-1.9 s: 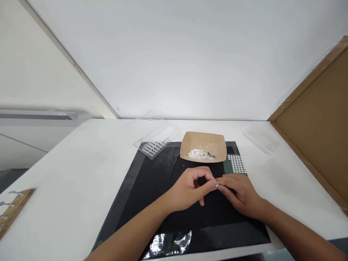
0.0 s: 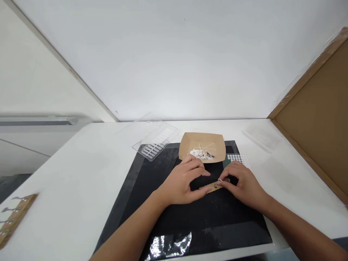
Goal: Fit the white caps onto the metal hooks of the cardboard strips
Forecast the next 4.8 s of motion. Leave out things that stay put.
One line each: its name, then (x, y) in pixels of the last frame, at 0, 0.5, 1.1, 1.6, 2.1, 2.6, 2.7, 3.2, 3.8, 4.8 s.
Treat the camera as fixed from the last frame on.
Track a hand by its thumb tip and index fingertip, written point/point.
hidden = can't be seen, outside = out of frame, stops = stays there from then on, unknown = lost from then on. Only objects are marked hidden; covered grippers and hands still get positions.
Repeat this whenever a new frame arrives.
wooden strip with five metal pegs: (215, 186) (214, 187) (216, 187) (215, 188) (214, 187) (214, 187) (215, 186) (214, 188) (210, 195) (209, 190)
small painted nail tip cap: hidden hidden hidden hidden (229, 182) (229, 182) (228, 180) (227, 174) (223, 186) (220, 187)
left hand: (210, 187)/(211, 176) (215, 196)/(212, 188) (215, 186)/(212, 190) (215, 187)/(213, 190) (216, 190)/(213, 187) (215, 191)/(213, 187) (215, 191)/(213, 188) (218, 193)/(214, 184) (218, 191)/(225, 187) (216, 187)/(217, 190)
right hand: (217, 181)/(221, 183) (218, 182)/(222, 183) (217, 182)/(221, 185) (218, 185)/(224, 185) (221, 188)/(223, 186) (224, 184)/(227, 180) (226, 182)/(229, 180) (225, 175)/(228, 178) (219, 187)/(224, 188) (220, 189)/(220, 190)

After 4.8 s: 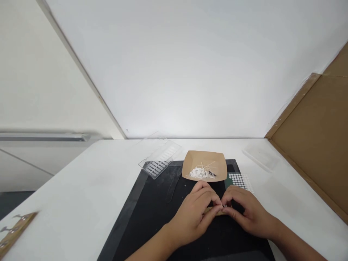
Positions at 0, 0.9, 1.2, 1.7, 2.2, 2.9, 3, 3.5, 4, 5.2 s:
small painted nail tip cap: (224, 207) (221, 203) (220, 204) (220, 207) (220, 206) (221, 209) (221, 210) (219, 205) (220, 207) (227, 190)
left hand: (220, 206)/(221, 209) (215, 202)/(219, 206) (214, 203)/(217, 208) (215, 212)/(216, 212) (219, 207)/(219, 209) (220, 210)/(219, 214) (219, 210)/(219, 212) (215, 205)/(218, 212) (213, 209)/(215, 212) (193, 173)/(194, 178)
right hand: (223, 209)/(224, 210) (223, 206)/(224, 208) (222, 208)/(224, 212) (222, 208)/(223, 214) (223, 207)/(223, 211) (224, 210)/(223, 211) (223, 209)/(224, 210) (225, 203)/(221, 208) (225, 204)/(222, 208) (228, 191)/(230, 193)

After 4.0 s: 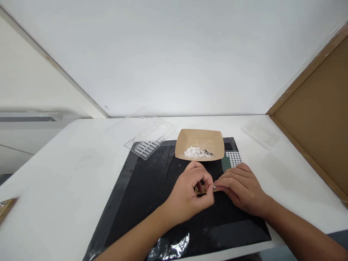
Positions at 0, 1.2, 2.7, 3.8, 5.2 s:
small painted nail tip cap: (215, 187) (223, 169) (226, 183) (224, 186) (224, 186)
left hand: (208, 188)/(210, 192) (186, 154)/(186, 159) (209, 194)/(207, 185) (209, 194)/(208, 185) (190, 166)/(195, 168)
right hand: (220, 184)/(218, 188) (224, 170)/(226, 172) (226, 185)/(227, 186) (232, 185)/(227, 179) (243, 143)/(246, 153)

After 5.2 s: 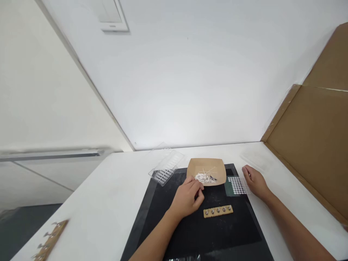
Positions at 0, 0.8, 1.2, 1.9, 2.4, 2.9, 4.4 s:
left hand: (199, 189)/(203, 191) (205, 196)/(207, 199) (203, 193)/(206, 194) (194, 183)/(196, 177) (190, 179)/(189, 181) (190, 180)/(190, 178) (211, 196)/(212, 184)
right hand: (242, 168)/(246, 177) (244, 168)/(244, 170) (264, 161)/(261, 161) (259, 170)/(260, 173) (259, 169)/(259, 162) (249, 178)/(248, 174) (212, 172)/(214, 172)

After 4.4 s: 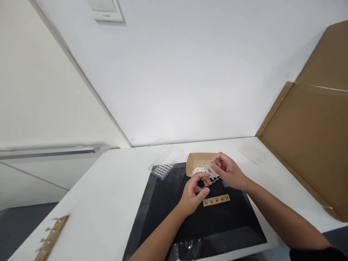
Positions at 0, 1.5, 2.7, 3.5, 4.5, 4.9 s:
clear plastic strip of nail tips: (210, 166) (202, 161) (192, 169) stops
left hand: (210, 187)/(210, 176) (194, 170)/(196, 172) (193, 169)/(187, 163) (194, 170)/(193, 170) stops
right hand: (211, 165)/(212, 165) (208, 160)/(209, 159) (203, 168)/(206, 169) (207, 169)/(200, 167) (208, 170)/(199, 174) (207, 170)/(203, 161)

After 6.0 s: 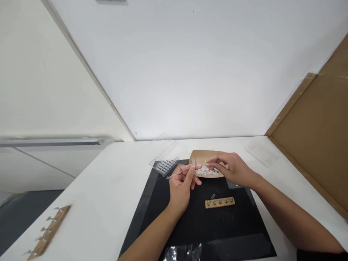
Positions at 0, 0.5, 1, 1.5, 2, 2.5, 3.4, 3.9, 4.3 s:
clear plastic strip of nail tips: (192, 167) (194, 166) (196, 170) (196, 171) (199, 175) (202, 178) (200, 173) stops
left hand: (194, 166)/(193, 168) (197, 167)/(194, 168) (201, 170)/(200, 171) (202, 171)/(201, 172) (205, 175)/(206, 174) (207, 176)/(208, 176) (205, 172)/(207, 172) (206, 172)/(206, 173) (206, 175)/(208, 175)
right hand: (210, 164)/(205, 164) (209, 167)/(207, 157) (207, 169)/(202, 166) (213, 169)/(208, 177) (206, 165)/(207, 172) (206, 178)/(206, 174) (207, 176)/(208, 178) (207, 180)/(207, 174) (208, 174)/(207, 175)

